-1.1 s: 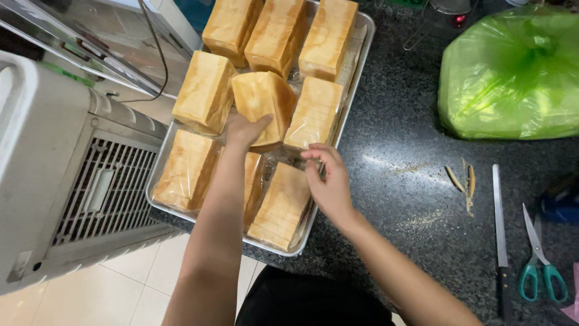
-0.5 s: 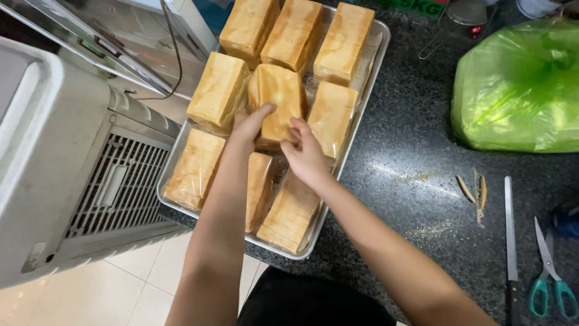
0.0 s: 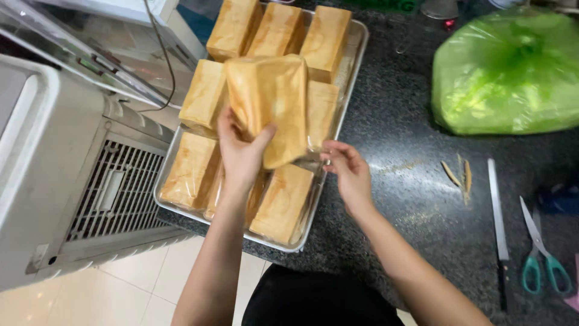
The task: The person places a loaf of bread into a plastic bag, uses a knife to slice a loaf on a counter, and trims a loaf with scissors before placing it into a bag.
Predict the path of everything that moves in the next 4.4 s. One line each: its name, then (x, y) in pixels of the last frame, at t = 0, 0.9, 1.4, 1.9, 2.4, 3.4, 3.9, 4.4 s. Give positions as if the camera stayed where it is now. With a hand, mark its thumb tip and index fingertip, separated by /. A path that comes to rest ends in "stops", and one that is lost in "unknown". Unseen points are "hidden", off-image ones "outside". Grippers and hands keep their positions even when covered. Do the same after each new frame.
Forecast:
golden bread loaf: (269, 107) (398, 222) (406, 225) (331, 223) (340, 227) (348, 231) (395, 237) (496, 253)
long bread knife with black handle: (499, 228) (498, 205) (506, 228) (398, 263) (442, 209) (397, 174) (479, 200) outside
bread crust scraps: (460, 177) (460, 177) (460, 177) (460, 177) (460, 177) (460, 177) (504, 178) (537, 188)
left hand: (274, 130)/(243, 106) (392, 235)/(432, 227) (401, 241)/(446, 234) (335, 239)/(372, 220) (341, 239)/(379, 227) (341, 244)/(380, 240) (380, 243)/(420, 248) (476, 253)/(515, 277)
right hand: (334, 151)/(329, 143) (486, 263)/(501, 250) (497, 268)/(511, 255) (449, 286)/(440, 273) (476, 252)/(473, 240) (409, 216)/(409, 203) (489, 245)/(494, 233) outside

